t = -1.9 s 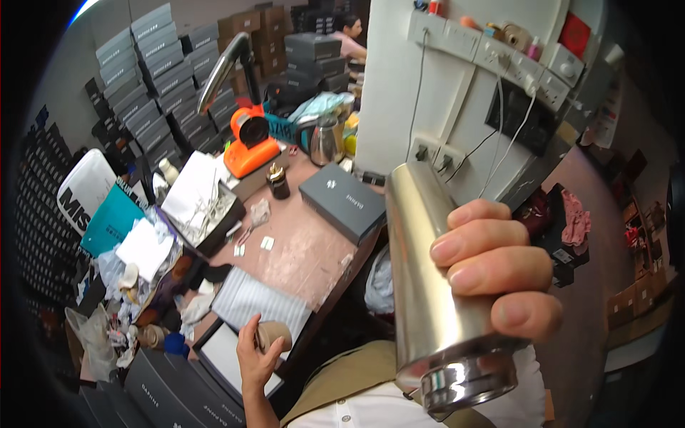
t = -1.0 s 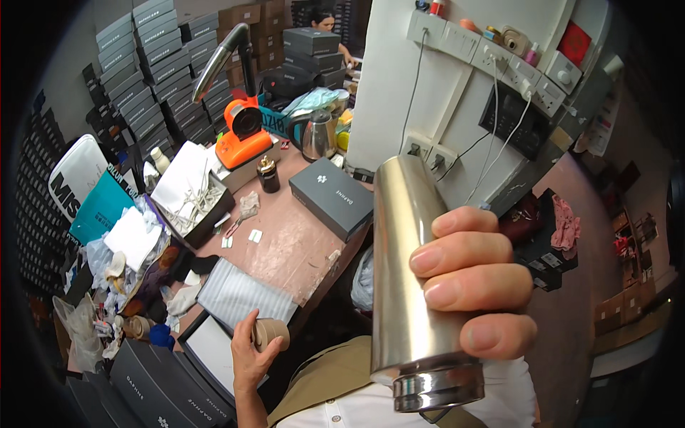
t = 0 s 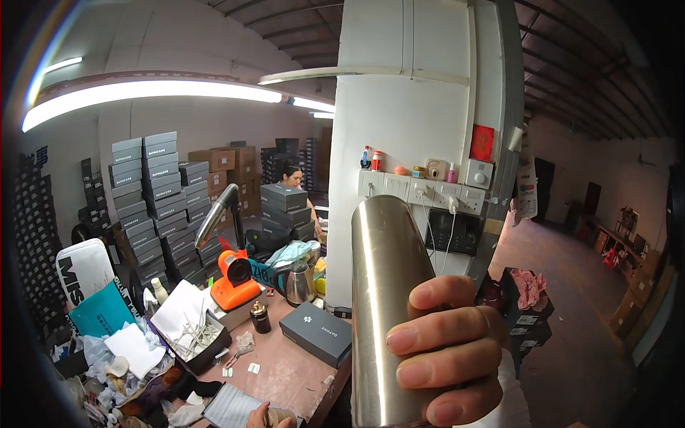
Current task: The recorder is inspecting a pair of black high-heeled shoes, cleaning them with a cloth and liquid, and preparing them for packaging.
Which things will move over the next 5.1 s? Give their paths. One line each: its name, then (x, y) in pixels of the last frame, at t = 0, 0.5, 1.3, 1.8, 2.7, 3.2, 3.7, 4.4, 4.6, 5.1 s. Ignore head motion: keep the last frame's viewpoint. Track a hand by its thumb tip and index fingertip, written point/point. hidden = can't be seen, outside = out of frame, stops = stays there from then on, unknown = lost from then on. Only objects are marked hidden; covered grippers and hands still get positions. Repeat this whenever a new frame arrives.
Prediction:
stainless steel bottle: (393, 316) (388, 329) (388, 343) (405, 346) (430, 326) (479, 328) (454, 313) (314, 368) (313, 381) (285, 402)
beige bottle lid: (281, 418) (282, 418) (302, 404) (313, 405) (314, 415) (313, 416) (312, 415) (297, 353) (291, 352) (263, 392)
left hand: (288, 420)/(266, 403) (289, 420)/(267, 403) outside/(279, 420) outside/(285, 420) (317, 426)/(297, 404) (319, 418)/(300, 398) (316, 418)/(298, 397) outside/(289, 393) (331, 427)/(304, 395) outside/(260, 409)
right hand: (405, 412)/(419, 412) (392, 420)/(416, 389) (388, 365)/(412, 337) (407, 372)/(421, 342) (442, 415)/(455, 396) outside (449, 413)/(483, 400) outside/(327, 390) outside/(316, 397) outside/(290, 412)

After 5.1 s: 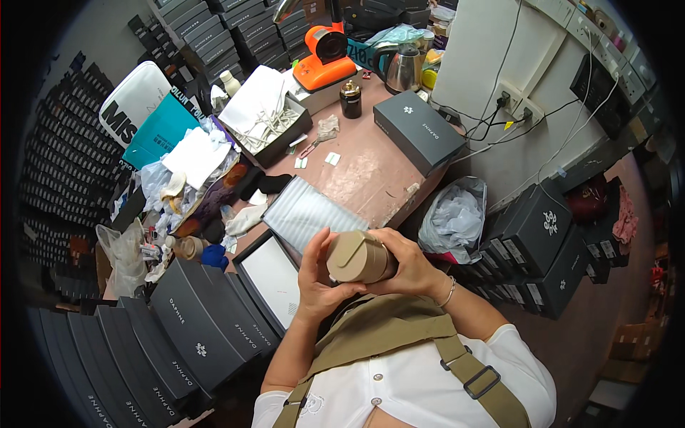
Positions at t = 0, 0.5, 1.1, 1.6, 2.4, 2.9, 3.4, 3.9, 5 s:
stainless steel bottle: (387, 262) (373, 194) (375, 104) (365, 99) (388, 91) (369, 77) (367, 83) (355, 79) (355, 79)
beige bottle lid: (355, 258) (344, 155) (354, 68) (347, 66) (372, 56) (376, 49) (370, 58) (355, 59) (355, 59)
shoe wrapped in white bag: hidden hidden hidden hidden hidden hidden hidden (299, 228) (349, 169)
left hand: (369, 290)/(328, 226) (371, 237)/(308, 178) (332, 154)/(255, 149) (367, 135)/(306, 125) (396, 148)/(331, 114) (347, 230)/(316, 225) (331, 261)/(323, 259) (357, 263)/(358, 258) (317, 240)/(296, 217)
right hand: (364, 289)/(365, 234) (358, 241)/(348, 193) (366, 165)/(347, 124) (354, 158)/(345, 100) (392, 149)/(352, 105) (368, 62)/(379, 50) (376, 74)/(388, 67) (304, 287)/(277, 272) (370, 180)/(359, 166)

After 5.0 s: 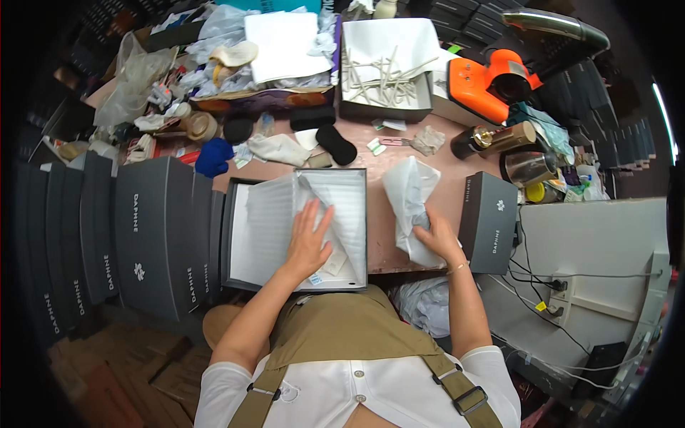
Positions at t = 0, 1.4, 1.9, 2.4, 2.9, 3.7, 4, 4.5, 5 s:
black patent high-heeled shoe: hidden (346, 211) (346, 211) (317, 204) (281, 217) (294, 230) (315, 240) (309, 236) (336, 257)
translucent white shoe bag: hidden (343, 210) (343, 210) (318, 206) (286, 235) (257, 190) stops
crumpled white paper wad: hidden hidden hidden hidden hidden (280, 218) (291, 219) (307, 220) (323, 240)
white shoe support stick: hidden hidden hidden hidden hidden (314, 240) (319, 246) (395, 93) hidden
left hand: (326, 239)/(328, 206) (308, 225)/(297, 204) (310, 225)/(300, 207) (297, 241)/(291, 225) (271, 245)/(274, 231) (273, 237)/(293, 223) (319, 257)/(301, 224) (290, 221)/(324, 231) (309, 234)/(344, 238)
right hand: (417, 231)/(420, 208) (373, 235)/(372, 227) (364, 231)/(372, 217) (342, 195)/(335, 172) (342, 247)/(339, 226) (344, 259)/(332, 243) (318, 259)/(328, 253) (395, 125)/(401, 106) (332, 248)/(328, 230)

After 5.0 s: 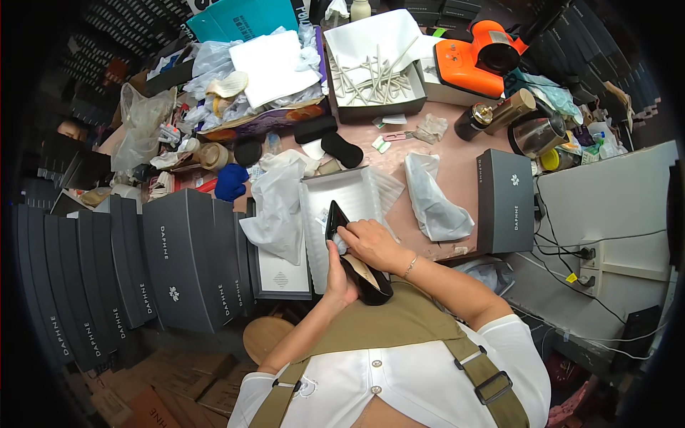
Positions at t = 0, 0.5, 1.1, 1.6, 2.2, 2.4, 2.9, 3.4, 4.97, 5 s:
black patent high-heeled shoe: (355, 257) (310, 262) (312, 277) (311, 274) (310, 289) (309, 296) (324, 284) (324, 291) (304, 271) (307, 269)
crumpled white paper wad: (340, 242) (330, 231) stops
white foam toe insert: hidden (299, 245) (297, 258) (337, 201) (337, 201) (337, 201) (337, 201) (337, 201) (318, 217) (311, 234)
left hand: (326, 239)/(363, 238) (283, 253)/(312, 248) (279, 265)/(309, 255) (279, 262)/(308, 249) (271, 238)/(276, 236) (279, 246)/(285, 240) (280, 233)/(289, 236) (283, 234)/(298, 233) (270, 260)/(303, 248) (270, 260)/(304, 247)
right hand: (351, 249)/(343, 233) (340, 238)/(339, 228) (308, 270)/(306, 266) (285, 270)/(294, 263) (274, 274)/(286, 275) (308, 295)/(304, 292) (297, 260)/(304, 257) (300, 267)/(304, 266) (332, 217)/(323, 207) (327, 229)/(321, 219)

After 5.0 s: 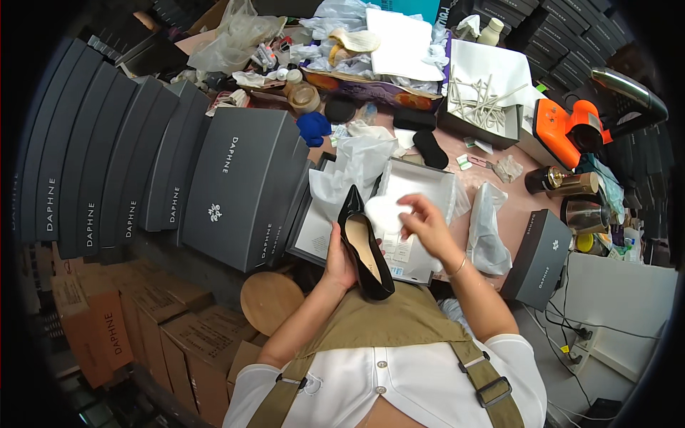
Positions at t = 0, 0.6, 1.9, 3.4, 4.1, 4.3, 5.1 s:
black patent high-heeled shoe: (365, 244) (375, 245) (354, 249) (320, 284) (361, 256) (356, 245) (299, 297)
crumpled white paper wad: (397, 218) (397, 218) (393, 218) hidden (341, 254) (344, 240) hidden
white foam toe insert: (383, 213) (376, 219) (351, 230) hidden hidden hidden hidden
black peanut-shaped sponge: (430, 149) (430, 149) (430, 149) (430, 149) (431, 135) (403, 213) (327, 308)
left hand: (332, 220)/(367, 222) (353, 217)/(379, 221) (338, 231)/(362, 237) (367, 256)/(385, 268) (361, 245)/(383, 241) (355, 233)/(373, 229) (298, 251)/(311, 247)
right hand: (401, 215)/(398, 203) (368, 242)/(367, 231) (385, 232)/(395, 212) (354, 274)/(339, 249) (434, 145)/(436, 132) (423, 228)/(406, 209) (350, 304)/(331, 297)

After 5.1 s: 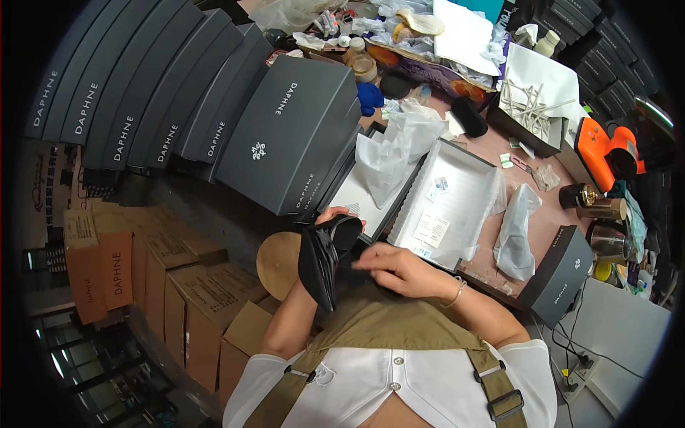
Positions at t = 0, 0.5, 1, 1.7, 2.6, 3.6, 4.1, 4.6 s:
black patent high-heeled shoe: (323, 257) (343, 267) (372, 220) (427, 187) (407, 214) (425, 204) (410, 216) (423, 236)
black peanut-shaped sponge: (353, 270) (370, 238) (418, 231) (472, 116) stops
black rectangular sponge: (469, 117) (469, 117) (469, 117) hidden (449, 249) (435, 224) (435, 247) hidden
left hand: (333, 209)/(346, 209) (357, 209)/(374, 219) (368, 212)/(382, 207) (391, 216)/(400, 209) (405, 179)/(416, 187) (403, 184)/(412, 174) (412, 210)/(421, 203) (427, 237)/(429, 225)
right hand: (377, 271)/(359, 259) (383, 259)/(371, 249) (436, 250)/(428, 229) (416, 218)/(416, 209) (459, 253)/(463, 233) (435, 230)/(442, 211) (447, 247)/(441, 236) (442, 214)/(448, 212)

